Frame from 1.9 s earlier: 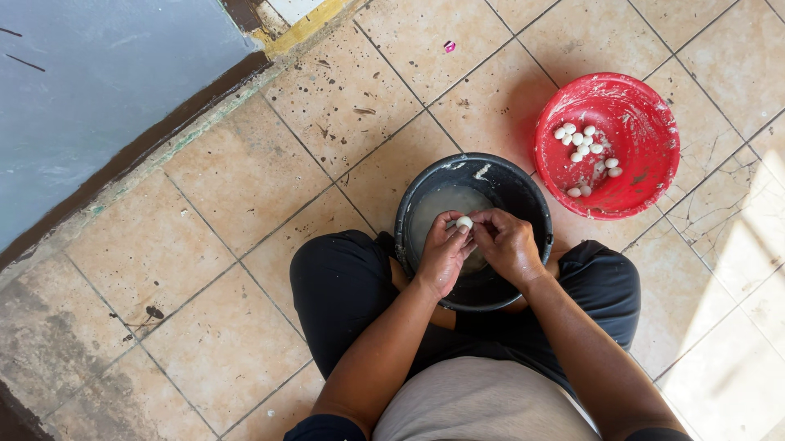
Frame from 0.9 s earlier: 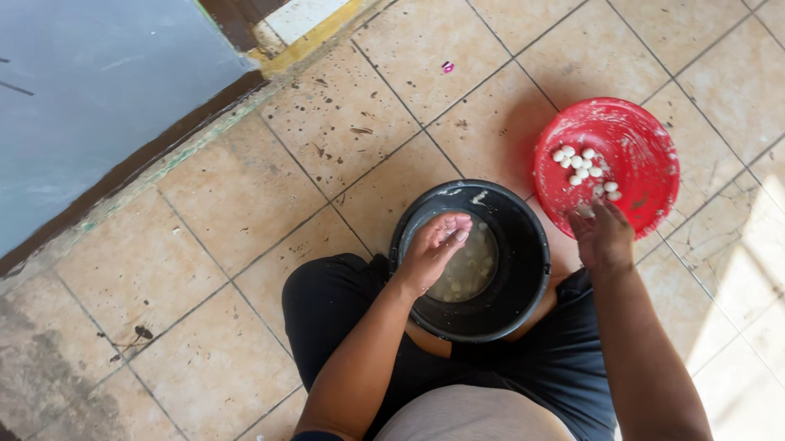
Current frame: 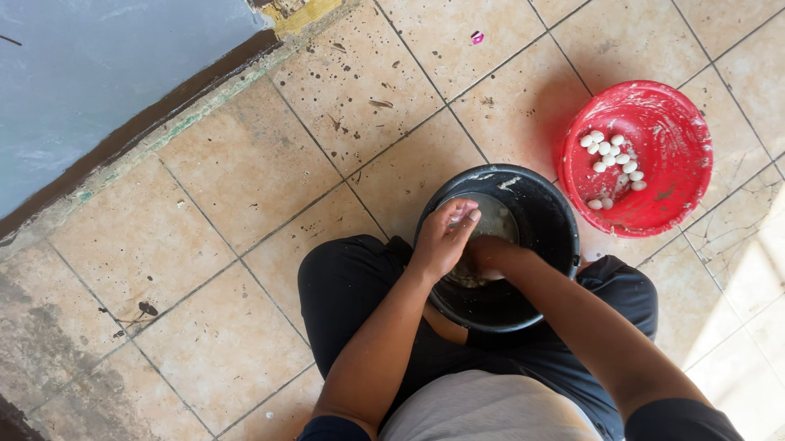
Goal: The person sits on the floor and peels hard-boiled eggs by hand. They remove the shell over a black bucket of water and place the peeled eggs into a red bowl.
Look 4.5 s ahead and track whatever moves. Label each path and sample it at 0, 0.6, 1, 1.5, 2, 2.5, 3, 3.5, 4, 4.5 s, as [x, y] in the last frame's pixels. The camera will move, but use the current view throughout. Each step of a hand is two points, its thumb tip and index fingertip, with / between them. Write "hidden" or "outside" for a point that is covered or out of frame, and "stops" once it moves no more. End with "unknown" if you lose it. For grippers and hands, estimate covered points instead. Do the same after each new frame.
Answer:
small quail egg: hidden [492, 241] [496, 246] [494, 248] [485, 243] [480, 240] [479, 240] [476, 238] [485, 249] [487, 246]
left hand: [477, 213]/[476, 206] [496, 251]/[499, 229] [495, 259]/[497, 242] [494, 258]/[493, 243] [475, 242]/[477, 234] [481, 245]/[483, 226] [480, 244]/[482, 225] [470, 236]/[479, 226] [478, 243]/[481, 234] [478, 248]/[486, 234]
right hand: [475, 260]/[476, 258] [490, 233]/[479, 229] [492, 245]/[496, 238] [492, 250]/[493, 241] [494, 239]/[482, 234] [491, 244]/[489, 235] [490, 242]/[494, 239] [519, 232]/[515, 227] [501, 254]/[503, 246] [505, 245]/[504, 237]

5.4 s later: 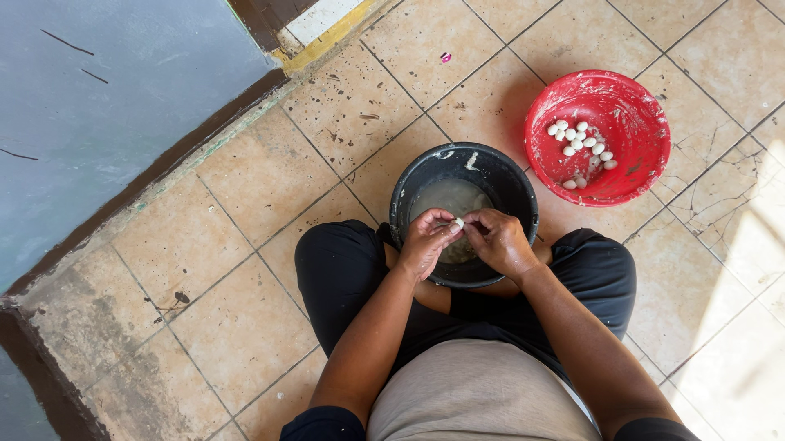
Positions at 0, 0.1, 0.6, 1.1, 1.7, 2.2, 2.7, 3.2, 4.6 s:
left hand: [455, 225]/[452, 219] [458, 228]/[454, 220] [464, 233]/[457, 223] [450, 224]/[459, 219] [453, 225]/[463, 224] [459, 229]/[462, 227] [458, 226]/[467, 226] [463, 230]/[462, 229] [469, 244]/[471, 227]
right hand: [468, 227]/[466, 219] [468, 226]/[467, 219] [469, 228]/[470, 220] [486, 223]/[482, 214] [482, 225]/[482, 219] [472, 234]/[470, 227] [475, 232]/[475, 230] [475, 231]/[470, 226] [471, 227]/[470, 221]

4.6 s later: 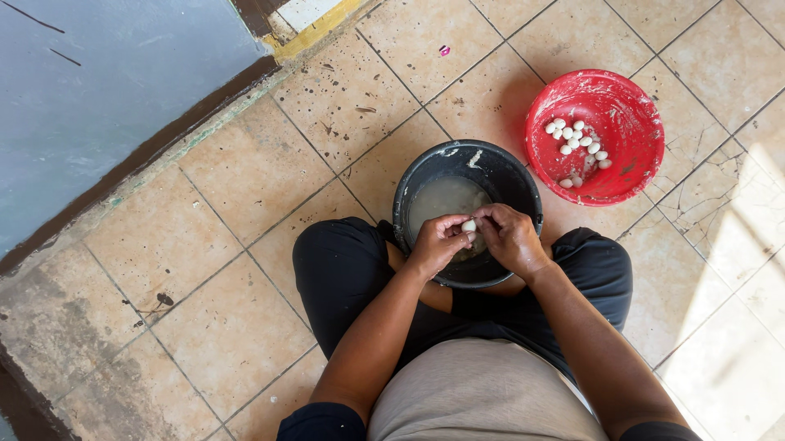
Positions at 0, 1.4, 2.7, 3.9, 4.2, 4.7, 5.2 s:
small quail egg: [469, 225] [467, 219] [465, 225] [566, 157] stops
left hand: [472, 236]/[473, 219] [464, 222]/[463, 211] [461, 219]/[471, 209] [426, 195]/[431, 182] [417, 192]/[423, 178] [441, 200]/[444, 188] [482, 231]/[481, 215]
right hand: [479, 219]/[478, 213] [478, 224]/[478, 214] [499, 214]/[496, 213] [462, 233]/[456, 231] [429, 249]/[423, 241] [460, 247]/[456, 240] [497, 221]/[483, 217]

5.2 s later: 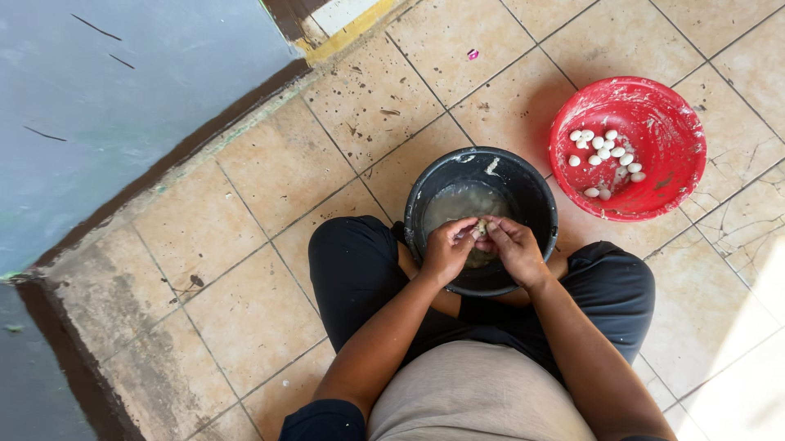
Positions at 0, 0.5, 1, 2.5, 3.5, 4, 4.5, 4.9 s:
right hand: [491, 225]/[479, 220] [487, 233]/[488, 222] [492, 231]/[488, 224] [489, 235]/[488, 230] [488, 236]/[488, 234] [499, 227]/[499, 220] [486, 239]/[485, 229] [490, 238]/[490, 233]

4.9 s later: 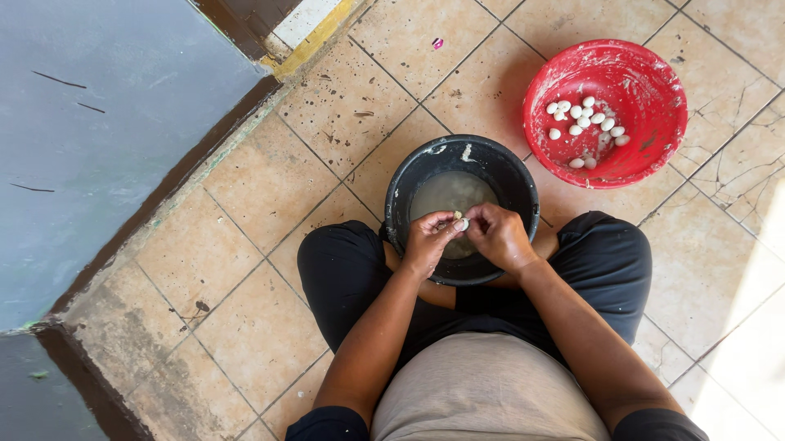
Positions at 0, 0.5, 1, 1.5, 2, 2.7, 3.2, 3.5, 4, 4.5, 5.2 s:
small quail egg: [461, 223] [464, 224] [461, 220] [464, 223] [464, 218] [472, 222] [493, 228] [596, 184] [619, 167] stops
speckled quail egg: hidden hidden hidden hidden hidden hidden hidden hidden hidden [477, 221] [451, 239]
left hand: [460, 224]/[461, 216] [456, 217]/[461, 209] [454, 223]/[459, 211] [459, 230]/[458, 216] [449, 220]/[455, 205] [464, 223]/[467, 205] [483, 227]/[482, 200] [436, 195]/[438, 183] [440, 198]/[444, 190] [447, 206]/[449, 198] [445, 224]/[444, 211]
right hand: [471, 223]/[470, 218] [477, 224]/[476, 220] [497, 206]/[495, 197] [460, 225]/[458, 219] [481, 209]/[481, 197] [471, 212]/[470, 208] [499, 196]/[476, 200] [578, 168]/[580, 161] [491, 227]/[488, 227] [470, 229]/[474, 216] [446, 245]/[442, 240]

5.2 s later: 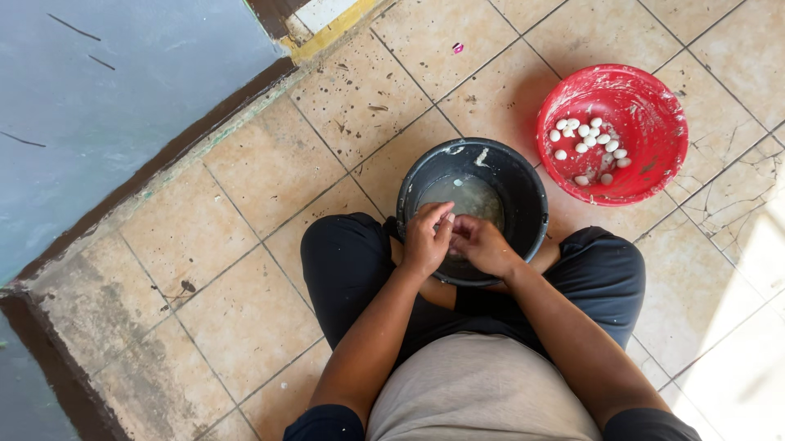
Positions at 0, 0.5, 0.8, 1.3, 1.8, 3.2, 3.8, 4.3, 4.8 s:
speckled quail egg: [451, 230] [471, 216] [473, 216] [477, 221] [468, 213] [459, 199] [465, 207] [456, 202] [466, 212]
left hand: [450, 214]/[450, 202] [472, 219]/[470, 204] [472, 223]/[470, 209] [475, 225]/[478, 215] [462, 211]/[471, 202] [461, 205]/[466, 189] [464, 216]/[466, 198] [456, 204]/[462, 188] [469, 215]/[470, 205]
right hand: [447, 236]/[442, 231] [483, 216]/[478, 212] [482, 218]/[481, 212] [490, 223]/[493, 217] [482, 217]/[481, 205] [466, 208]/[465, 200] [473, 206]/[476, 199] [477, 201]/[477, 195] [473, 209]/[469, 198]

